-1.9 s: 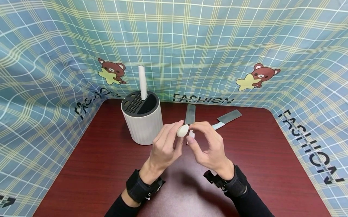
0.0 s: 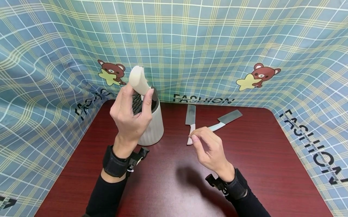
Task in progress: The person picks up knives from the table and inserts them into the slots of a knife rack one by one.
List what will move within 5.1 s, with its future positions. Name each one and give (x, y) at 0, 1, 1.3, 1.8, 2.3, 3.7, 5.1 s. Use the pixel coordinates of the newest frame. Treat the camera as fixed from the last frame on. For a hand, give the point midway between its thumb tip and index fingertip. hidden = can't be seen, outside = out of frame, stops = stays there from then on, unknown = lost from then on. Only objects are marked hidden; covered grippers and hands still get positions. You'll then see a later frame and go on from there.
cream-handled knife: (141, 84) (123, 70) (121, 69) (123, 69) (126, 68) (128, 71) (133, 76)
left hand: (145, 85) (125, 69) (122, 66) (125, 67) (128, 67) (130, 69) (135, 80)

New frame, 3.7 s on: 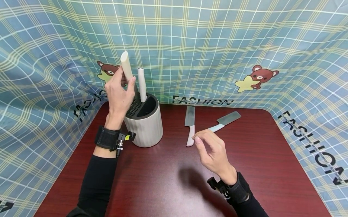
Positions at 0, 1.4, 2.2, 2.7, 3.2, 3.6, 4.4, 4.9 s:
cream-handled knife: (128, 72) (132, 78) (135, 82) (135, 83) (137, 85) (138, 86) stops
left hand: (131, 70) (135, 81) (137, 85) (136, 85) (136, 84) (136, 85) (133, 84) (161, 107)
right hand: (195, 140) (196, 140) (197, 140) (197, 140) (197, 140) (198, 140) (201, 137) (206, 127)

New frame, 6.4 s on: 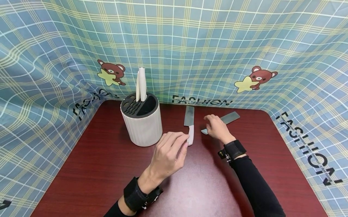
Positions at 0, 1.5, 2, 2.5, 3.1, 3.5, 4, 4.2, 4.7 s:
light blue-handled cleaver: (225, 121) (222, 120) (222, 121) (221, 121) (221, 119) (221, 117) (222, 115) (223, 113) (223, 112)
right hand: (206, 122) (210, 130) (210, 131) (210, 129) (209, 125) (211, 122) (212, 118) (212, 117) (212, 113)

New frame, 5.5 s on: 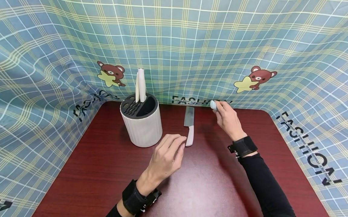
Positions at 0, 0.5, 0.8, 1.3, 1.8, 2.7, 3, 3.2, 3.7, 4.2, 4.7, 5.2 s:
light blue-handled cleaver: (214, 105) (214, 103) (213, 101) (212, 100) (210, 101) (207, 111) (203, 117) (199, 120) (192, 131) (185, 139) (181, 141) (179, 140)
left hand: (185, 143) (185, 142) (185, 142) (184, 143) (183, 142) (182, 141) (183, 140) (183, 139) (184, 138) (182, 138) (180, 139) (178, 140)
right hand: (214, 106) (214, 103) (213, 101) (212, 100) (209, 100) (202, 109) (198, 114) (195, 118) (188, 128) (183, 134) (179, 137) (176, 141)

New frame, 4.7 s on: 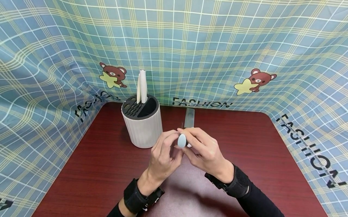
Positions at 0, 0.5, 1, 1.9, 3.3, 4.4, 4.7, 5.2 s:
light blue-handled cleaver: (182, 141) (181, 140) (179, 134) (156, 110) (120, 77) (120, 79) (122, 80) (125, 82)
left hand: (181, 139) (179, 140) (178, 136) (156, 111) (119, 75) (120, 77) (122, 79) (126, 81)
right hand: (180, 137) (177, 140) (181, 137) (190, 129) (193, 130) stops

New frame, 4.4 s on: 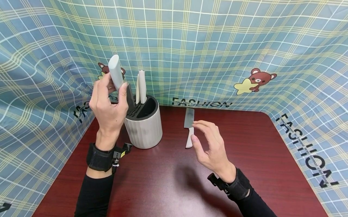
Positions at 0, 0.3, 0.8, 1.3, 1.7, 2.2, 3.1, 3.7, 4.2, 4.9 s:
light blue-handled cleaver: (119, 80) (120, 81) (124, 82) (124, 84) (125, 86) (126, 89) (129, 93) stops
left hand: (119, 78) (120, 79) (124, 82) (125, 84) (125, 86) (127, 90) (128, 96) (129, 95) (130, 96) (134, 98)
right hand: (194, 130) (194, 131) (194, 132) (195, 132) (195, 132) (195, 131) (197, 131) (198, 131) (199, 130) (200, 127)

